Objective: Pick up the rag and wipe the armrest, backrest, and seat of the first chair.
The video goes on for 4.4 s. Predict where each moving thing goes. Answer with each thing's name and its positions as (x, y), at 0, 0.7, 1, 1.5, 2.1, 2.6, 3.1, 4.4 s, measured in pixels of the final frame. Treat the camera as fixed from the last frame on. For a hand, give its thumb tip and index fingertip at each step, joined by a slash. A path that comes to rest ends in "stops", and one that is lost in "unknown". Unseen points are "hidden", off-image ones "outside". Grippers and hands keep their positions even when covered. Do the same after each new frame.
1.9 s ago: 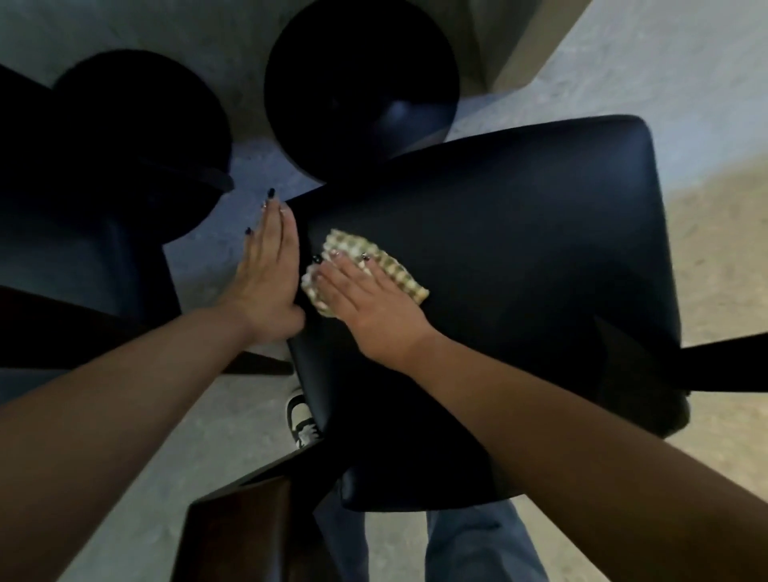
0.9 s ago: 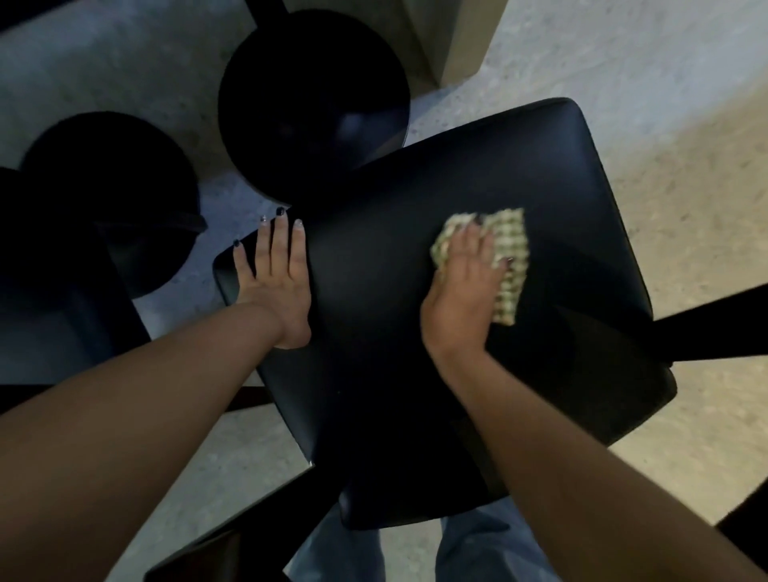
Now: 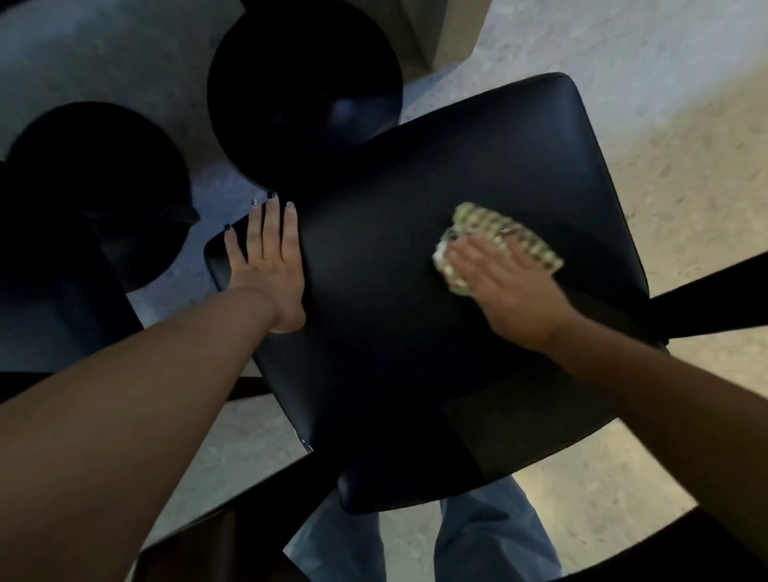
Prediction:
checkered rag: (492, 244) (458, 303) (352, 391) (520, 252) (637, 316) (634, 395) (511, 207) (472, 322)
left hand: (293, 317)/(275, 203) (295, 316)/(277, 201) (294, 315)/(279, 203) (333, 321)/(380, 273) (350, 321)/(434, 237) (353, 318)/(437, 243) (359, 323)/(435, 239) (341, 312)/(368, 226)
right hand: (485, 287)/(459, 252) (426, 353)/(428, 308) (348, 445)/(332, 412) (503, 305)/(498, 262) (603, 346)/(634, 311) (598, 393)/(635, 395) (463, 232)/(496, 188) (449, 369)/(462, 320)

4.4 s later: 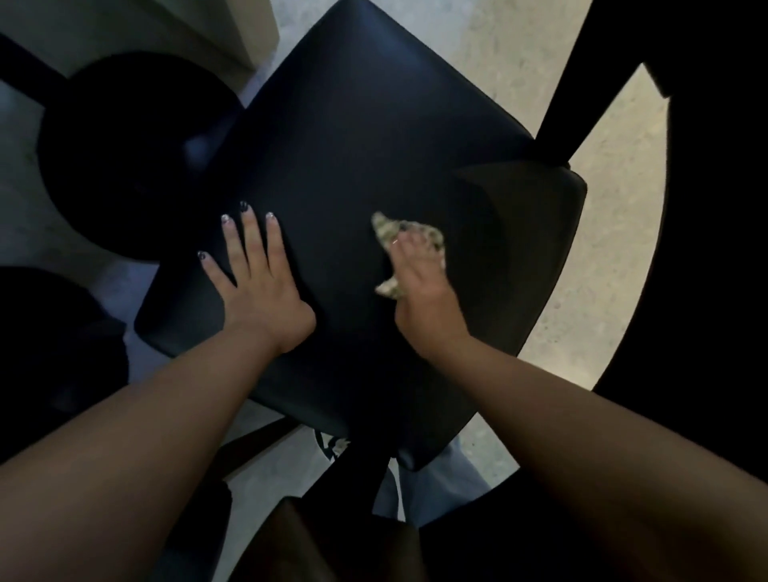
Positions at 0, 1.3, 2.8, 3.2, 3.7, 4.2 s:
checkered rag: (408, 244) (438, 420) (413, 437) (328, 130) (400, 337) (467, 409)
left hand: (297, 308)/(268, 218) (293, 312)/(261, 239) (310, 358)/(247, 264) (324, 352)/(247, 264) (329, 347)/(248, 262) (327, 346)/(246, 263)
right hand: (416, 295)/(400, 248) (434, 376)/(435, 399) (457, 405)/(411, 424) (379, 148)/(323, 110) (441, 324)/(388, 337) (510, 407)/(455, 413)

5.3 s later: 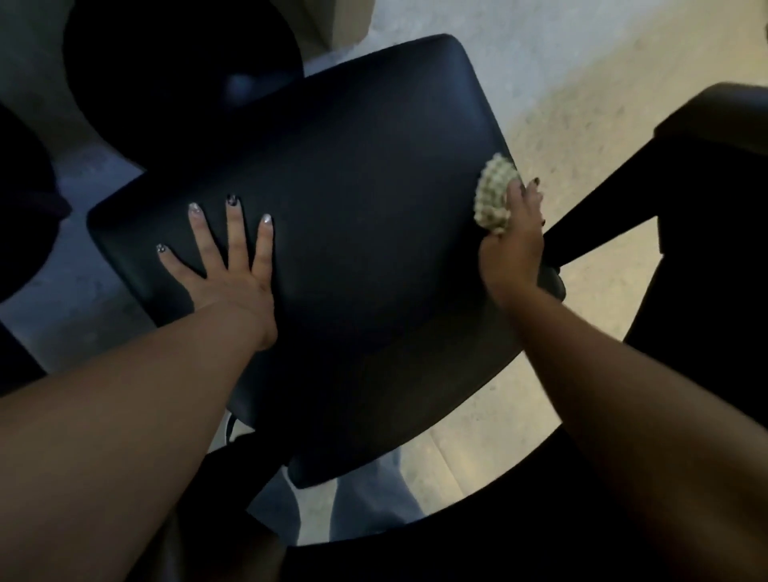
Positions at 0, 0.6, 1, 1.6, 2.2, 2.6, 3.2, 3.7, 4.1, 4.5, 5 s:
checkered rag: (497, 193) (485, 263) (521, 329) (346, 408) (528, 288) (381, 364) (508, 207) (377, 279) (416, 234) (430, 139) (375, 217)
left hand: (259, 340)/(245, 214) (276, 342)/(240, 214) (279, 331)/(242, 213) (269, 340)/(241, 213) (267, 342)/(245, 214) (263, 344)/(243, 215) (262, 338)/(243, 214) (263, 333)/(238, 214) (264, 333)/(240, 213) (265, 329)/(239, 213) (222, 331)/(184, 201)
right hand: (499, 243)/(515, 187) (480, 306)/(525, 264) (477, 343)/(521, 339) (363, 376)/(355, 390) (481, 326)/(524, 278) (329, 378)/(393, 346) (499, 261)/(519, 209) (374, 346)/(379, 272) (425, 223)/(416, 223) (408, 200)/(425, 140) (403, 228)/(394, 170)

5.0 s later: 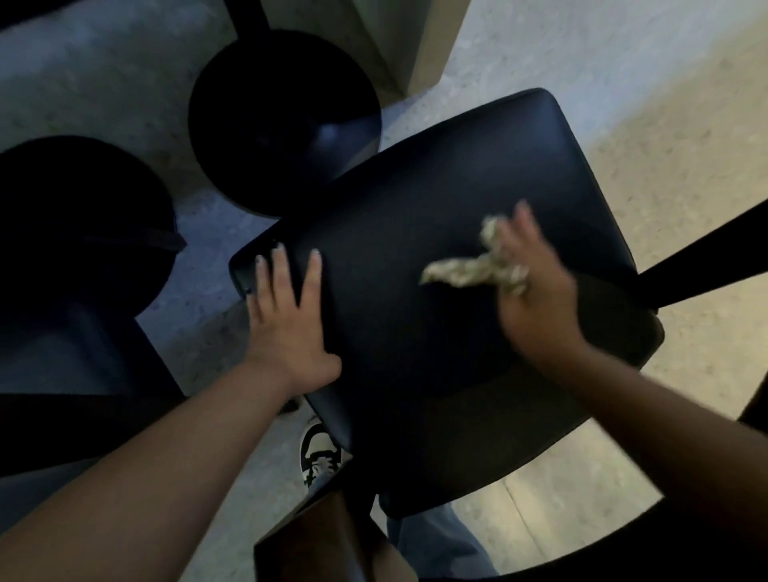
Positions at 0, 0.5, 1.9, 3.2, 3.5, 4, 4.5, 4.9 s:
checkered rag: (482, 264) (453, 197) (453, 387) outside outside outside outside outside
black padded chair with wooden armrests: (450, 312) (450, 312) (450, 312) (556, 410) (556, 403) (539, 378) (488, 275) (450, 230)
left hand: (334, 364)/(312, 251) (302, 373)/(292, 267) (285, 401)/(267, 313) (718, 456)/(674, 470) outside/(651, 451) (712, 418)/(637, 408) (612, 305)/(579, 297) (603, 255)/(558, 257)
right hand: (509, 275)/(503, 222) (435, 259)/(434, 196) (444, 387)/(434, 333) outside outside outside outside outside

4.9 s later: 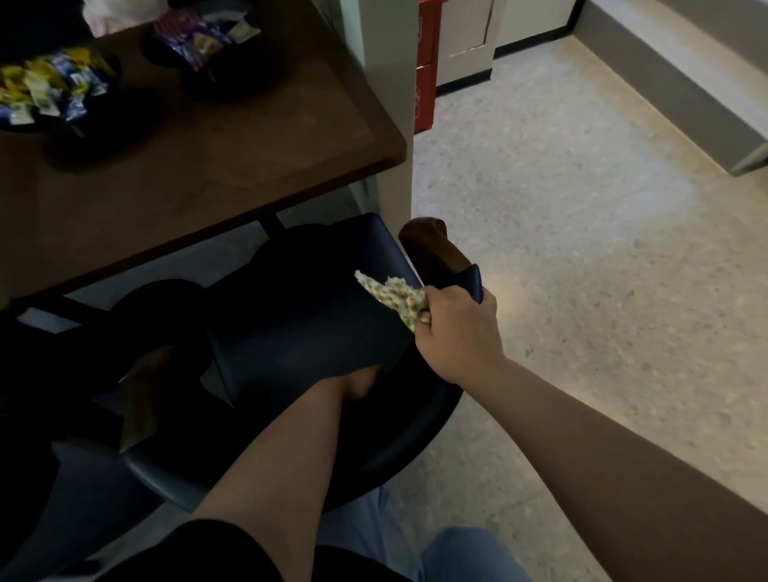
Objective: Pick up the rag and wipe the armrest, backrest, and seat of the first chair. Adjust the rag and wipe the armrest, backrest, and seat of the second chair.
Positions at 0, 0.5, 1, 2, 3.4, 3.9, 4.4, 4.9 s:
checkered rag: (397, 298) (394, 303) (220, 352) hidden hidden hidden hidden hidden
black padded chair with wooden armrests: (314, 348) (313, 350) (327, 364) stops
left hand: (383, 367)/(379, 369) (359, 378)/(368, 388) (120, 391)/(171, 361) unknown
right hand: (421, 314)/(420, 308) (413, 318)/(412, 311) (275, 345)/(265, 332) unknown

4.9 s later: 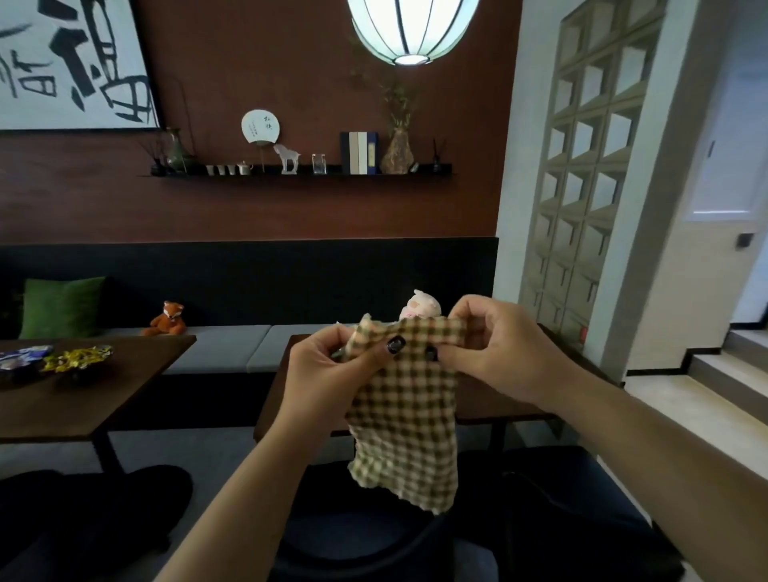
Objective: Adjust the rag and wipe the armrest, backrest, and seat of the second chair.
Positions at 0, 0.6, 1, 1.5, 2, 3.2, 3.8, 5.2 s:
checkered rag: (406, 410) (429, 431) (427, 416) (485, 435) (480, 476) (437, 477) (438, 464) (441, 532)
left hand: (400, 349)/(380, 350) (411, 386)/(416, 384) (375, 385)/(393, 383) (374, 433)/(388, 427) (427, 480)/(434, 473) (411, 510)/(420, 522) (403, 524)/(406, 524) (443, 465)/(441, 484)
right hand: (431, 351)/(445, 342) (451, 402)/(447, 400) (460, 362)/(448, 382) (493, 426)/(504, 426) (483, 469)/(480, 455) (436, 492)/(426, 473) (417, 494)/(420, 494) (455, 522)/(443, 530)

